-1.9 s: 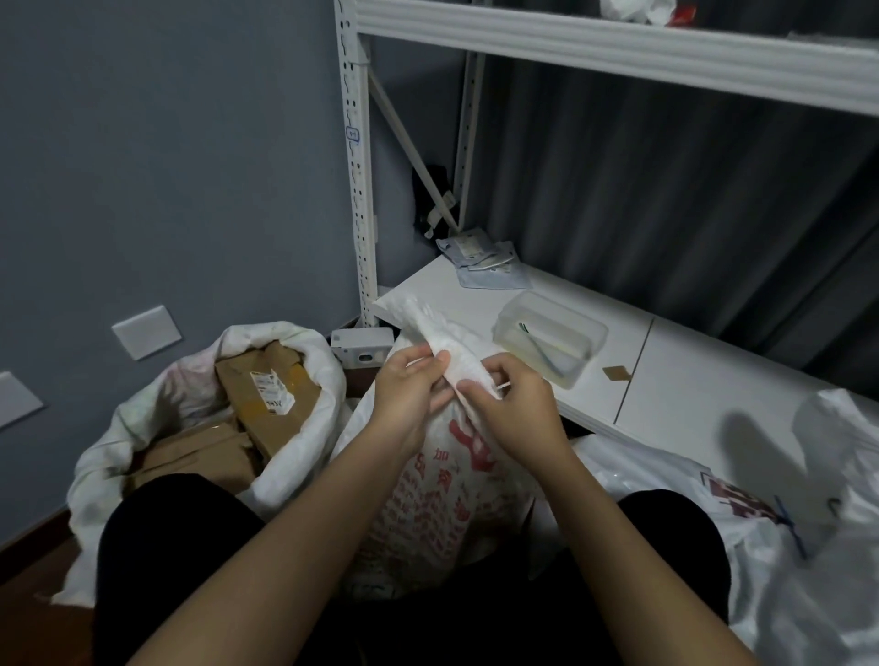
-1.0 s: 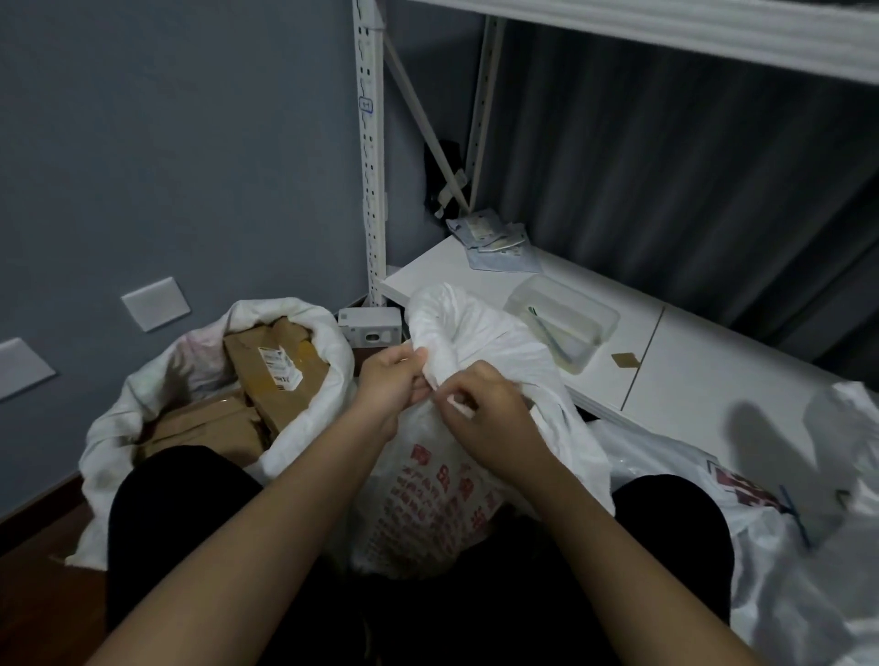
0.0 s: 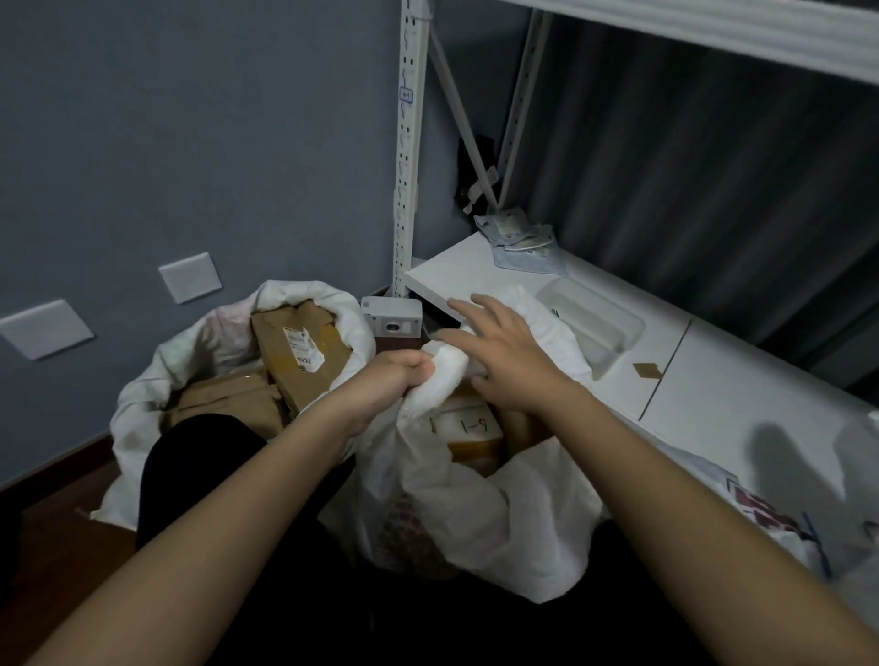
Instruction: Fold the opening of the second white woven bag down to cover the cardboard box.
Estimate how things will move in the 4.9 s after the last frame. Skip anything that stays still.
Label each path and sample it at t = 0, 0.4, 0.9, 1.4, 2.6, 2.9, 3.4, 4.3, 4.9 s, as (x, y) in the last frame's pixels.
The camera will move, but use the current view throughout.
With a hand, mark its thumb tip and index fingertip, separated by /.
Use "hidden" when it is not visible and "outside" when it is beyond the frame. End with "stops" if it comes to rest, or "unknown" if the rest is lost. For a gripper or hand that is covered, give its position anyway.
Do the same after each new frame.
white woven sack with red print: (474, 460) (462, 481) (451, 509) (437, 519) (432, 474) (426, 461) (443, 426) (428, 425) (439, 427)
left hand: (431, 369)/(446, 374) (423, 387)/(421, 378) (421, 400)/(412, 410) (395, 367)/(396, 391) (453, 312)/(445, 318) (471, 311)/(449, 329) (523, 317)/(520, 303) (535, 319)/(516, 305) (517, 333)/(516, 320)
right hand: (479, 370)/(439, 338) (436, 411)/(436, 392) (442, 420)/(439, 389) (469, 417)/(471, 395) (490, 367)/(490, 385) (505, 350)/(504, 370) (537, 333)/(516, 316) (537, 328)/(538, 327) (526, 336)/(525, 341)

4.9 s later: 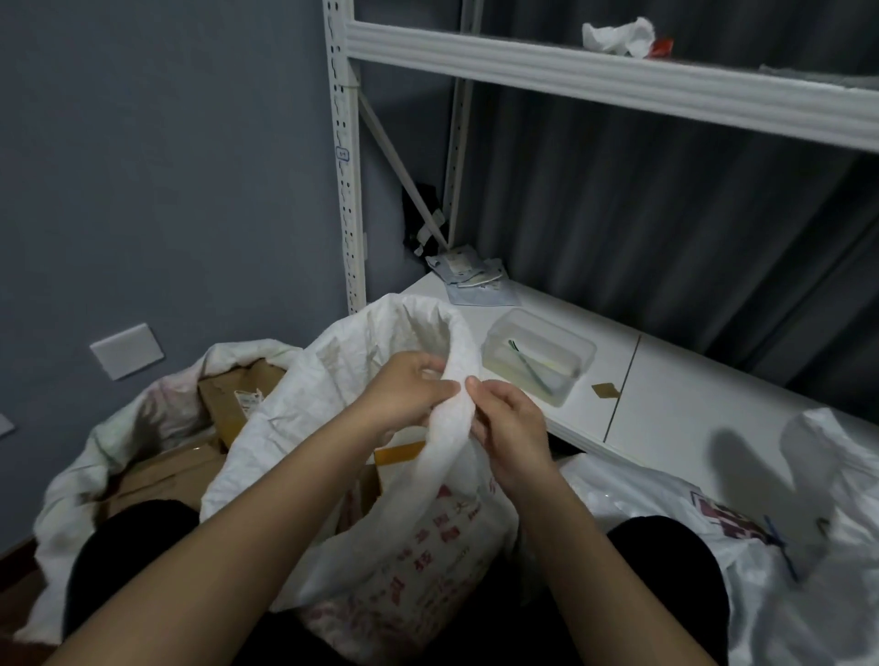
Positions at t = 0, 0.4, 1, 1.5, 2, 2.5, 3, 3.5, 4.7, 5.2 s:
white woven sack with red print: (391, 488) (391, 490) (383, 479) (388, 472) (390, 476) (407, 475) (421, 479) (424, 478) (422, 475) (420, 471)
left hand: (460, 381)/(458, 367) (455, 371)/(472, 357) (442, 394)/(444, 387) (433, 421)/(436, 419) (416, 362)/(408, 353) (430, 394)/(432, 390) (471, 417)/(451, 408) (444, 424)/(441, 415) (387, 417)/(346, 396) (375, 395)/(357, 384)
right hand: (469, 382)/(470, 386) (452, 417)/(442, 388) (458, 408)/(463, 403) (454, 397)/(487, 352) (444, 358)/(447, 349) (509, 380)/(485, 363) (489, 436)/(495, 423) (473, 445)/(464, 403) (468, 448)/(451, 421) (431, 467)/(440, 443)

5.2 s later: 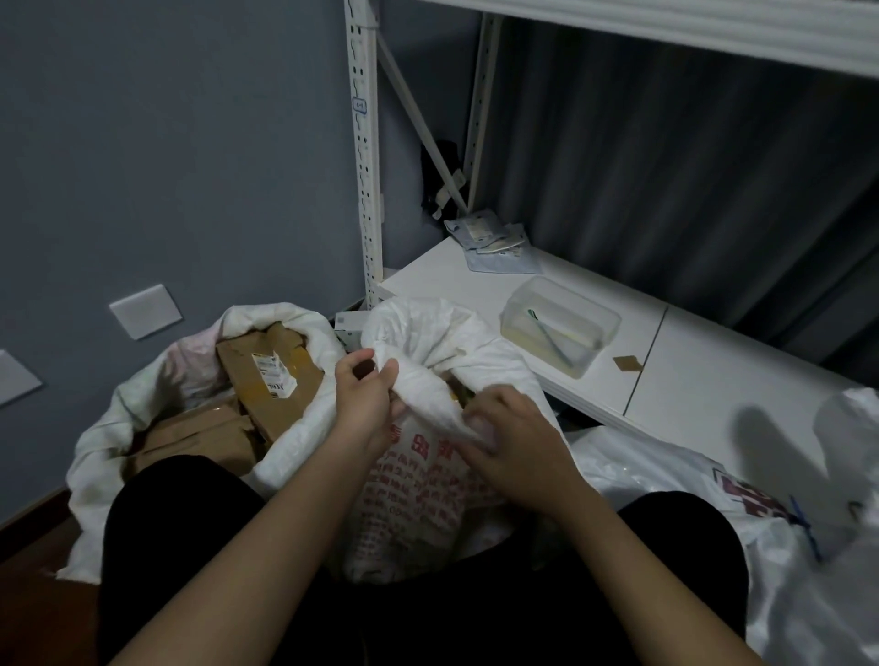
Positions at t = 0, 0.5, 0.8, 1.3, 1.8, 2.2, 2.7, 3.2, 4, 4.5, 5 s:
white woven sack with red print: (439, 439) (455, 436) (456, 440) (452, 440) (438, 455) (438, 512) (429, 546) (413, 544) (410, 511) (408, 499) (412, 472)
left hand: (394, 361)/(375, 350) (377, 381)/(371, 383) (393, 389)/(394, 392) (373, 391)/(381, 396) (365, 392)/(371, 390) (387, 429)/(386, 440) (405, 450)/(392, 443) (396, 412)/(383, 426) (446, 391)/(440, 376) (473, 387)/(483, 384) (531, 392)/(499, 368)
right hand: (451, 437)/(461, 413) (424, 481)/(424, 457) (391, 424)/(418, 413) (376, 433)/(403, 435) (361, 457)/(355, 450) (410, 436)/(412, 431) (420, 457)/(408, 442) (412, 451)/(408, 418) (460, 380)/(450, 386) (490, 387)/(484, 384) (531, 391)/(528, 390)

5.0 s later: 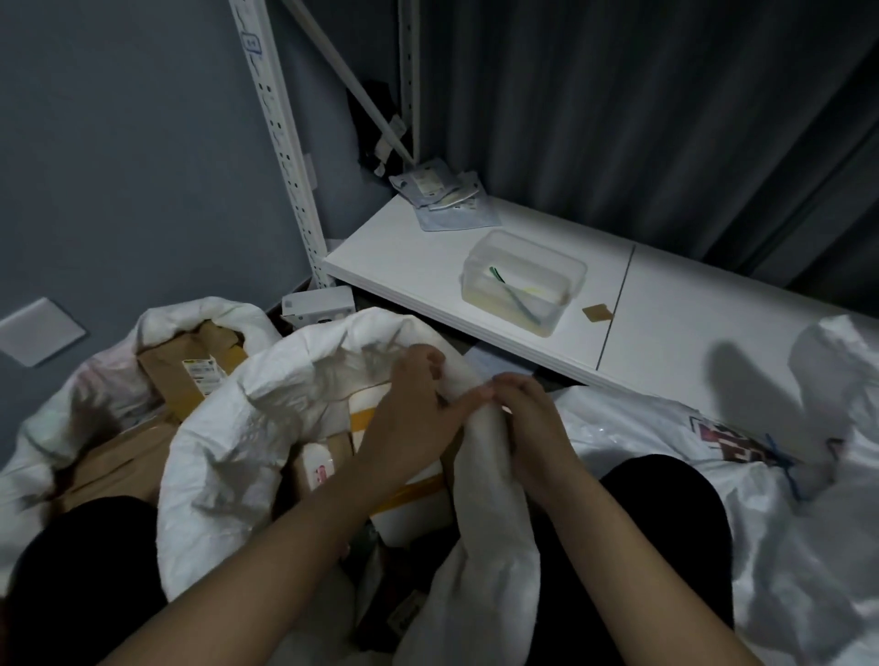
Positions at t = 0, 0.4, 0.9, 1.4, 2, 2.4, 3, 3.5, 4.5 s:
white woven sack with red print: (357, 494) (355, 496) (349, 489) (345, 468) (342, 451) (341, 451) (348, 454) (349, 466) (377, 420)
left hand: (485, 383)/(447, 357) (479, 356)/(444, 326) (483, 362)/(451, 354) (477, 379)/(486, 358) (443, 399)/(468, 377) (419, 403)/(405, 442) (410, 433)/(404, 433) (405, 450)/(404, 389) (388, 440)/(380, 422)
right hand: (487, 378)/(485, 376) (496, 412)/(494, 400) (490, 429)/(492, 409) (472, 431)/(479, 399) (440, 442)/(460, 409) (443, 442)/(450, 445) (418, 440)/(442, 427) (411, 440)/(433, 418) (439, 437)/(431, 416)

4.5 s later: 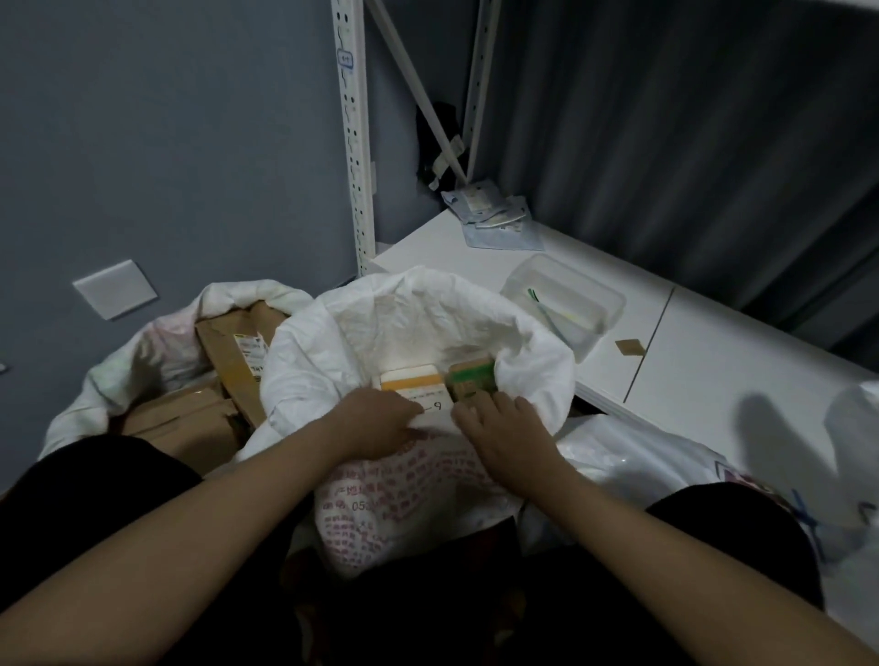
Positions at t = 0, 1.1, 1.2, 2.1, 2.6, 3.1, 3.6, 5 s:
white woven sack with red print: (416, 412) (435, 416) (437, 422) (450, 429) (443, 464) (436, 486) (434, 483) (403, 460)
left hand: (425, 432)/(417, 415) (365, 394)/(381, 393) (354, 384)/(371, 405) (367, 398)/(381, 410) (366, 378)/(377, 388) (365, 377)/(358, 394) (422, 377)/(409, 369) (507, 382)/(492, 374)
right hand: (474, 436)/(468, 416) (391, 444)/(403, 426) (401, 485)/(396, 451) (359, 432)/(389, 420) (393, 376)/(379, 344) (412, 384)/(430, 392) (424, 353)/(428, 381) (506, 379)/(509, 381)

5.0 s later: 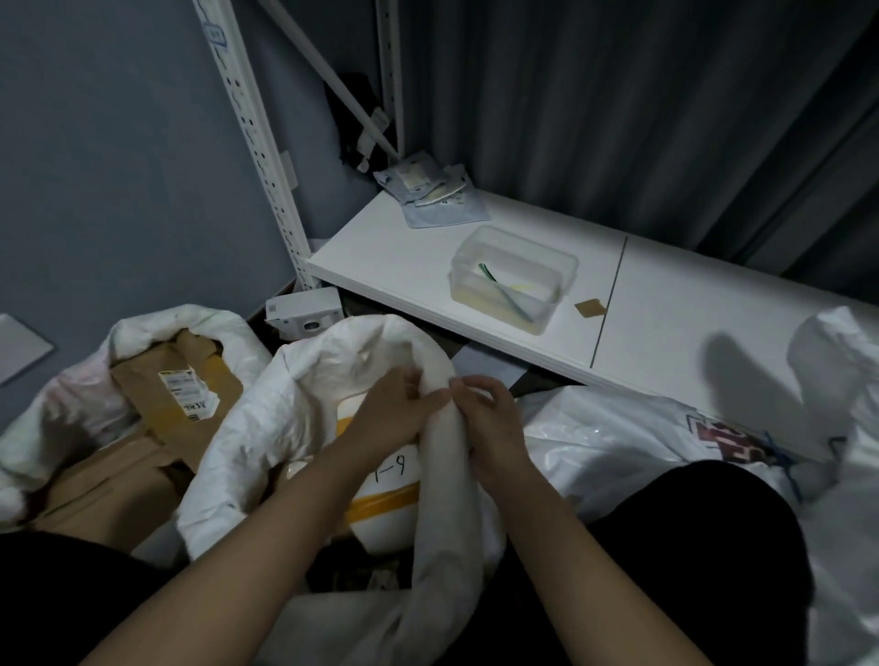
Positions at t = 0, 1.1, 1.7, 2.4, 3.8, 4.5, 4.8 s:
white woven sack with red print: (350, 494) (340, 469) (349, 465) (349, 474) (377, 459) (373, 463) (367, 474)
left hand: (452, 386)/(437, 378) (466, 435)/(454, 449) (469, 437)/(464, 443) (454, 501)/(424, 449) (365, 455)/(387, 413) (380, 512)/(384, 476) (367, 524)/(372, 501)
right hand: (453, 381)/(458, 380) (476, 434)/(476, 436) (470, 445)/(465, 437) (460, 440)/(461, 437) (407, 468)/(399, 416) (404, 528)/(411, 522) (378, 536)/(382, 499)

